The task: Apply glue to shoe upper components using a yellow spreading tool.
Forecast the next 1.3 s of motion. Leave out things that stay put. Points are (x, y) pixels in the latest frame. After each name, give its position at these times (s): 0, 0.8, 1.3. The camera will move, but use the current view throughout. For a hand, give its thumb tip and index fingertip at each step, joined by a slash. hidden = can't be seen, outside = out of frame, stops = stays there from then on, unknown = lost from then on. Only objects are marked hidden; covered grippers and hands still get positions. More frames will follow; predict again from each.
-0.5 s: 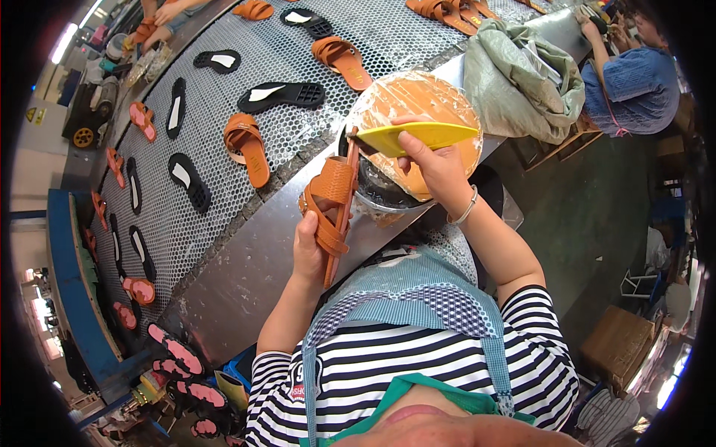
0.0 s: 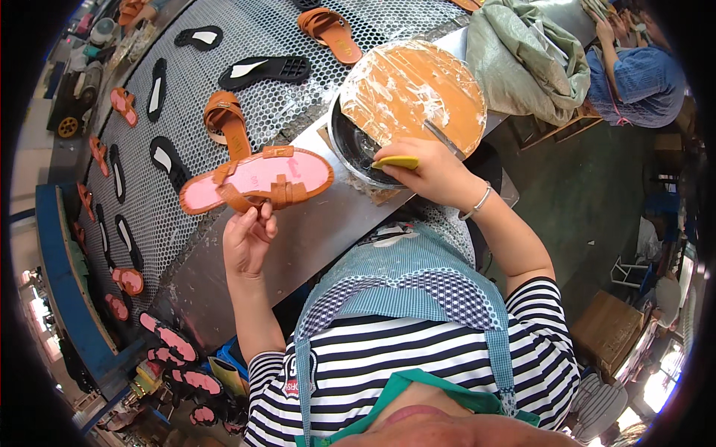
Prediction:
brown strappy sandal upper with pink underside: (257, 180) (323, 176) (344, 163)
yellow glue spreading tool: (396, 162) (418, 143) (401, 164)
left hand: (243, 211)/(258, 194) (281, 162)/(298, 167) (305, 141)/(317, 156)
right hand: (392, 167)/(385, 156) (403, 149)/(391, 132) (382, 172)/(369, 156)

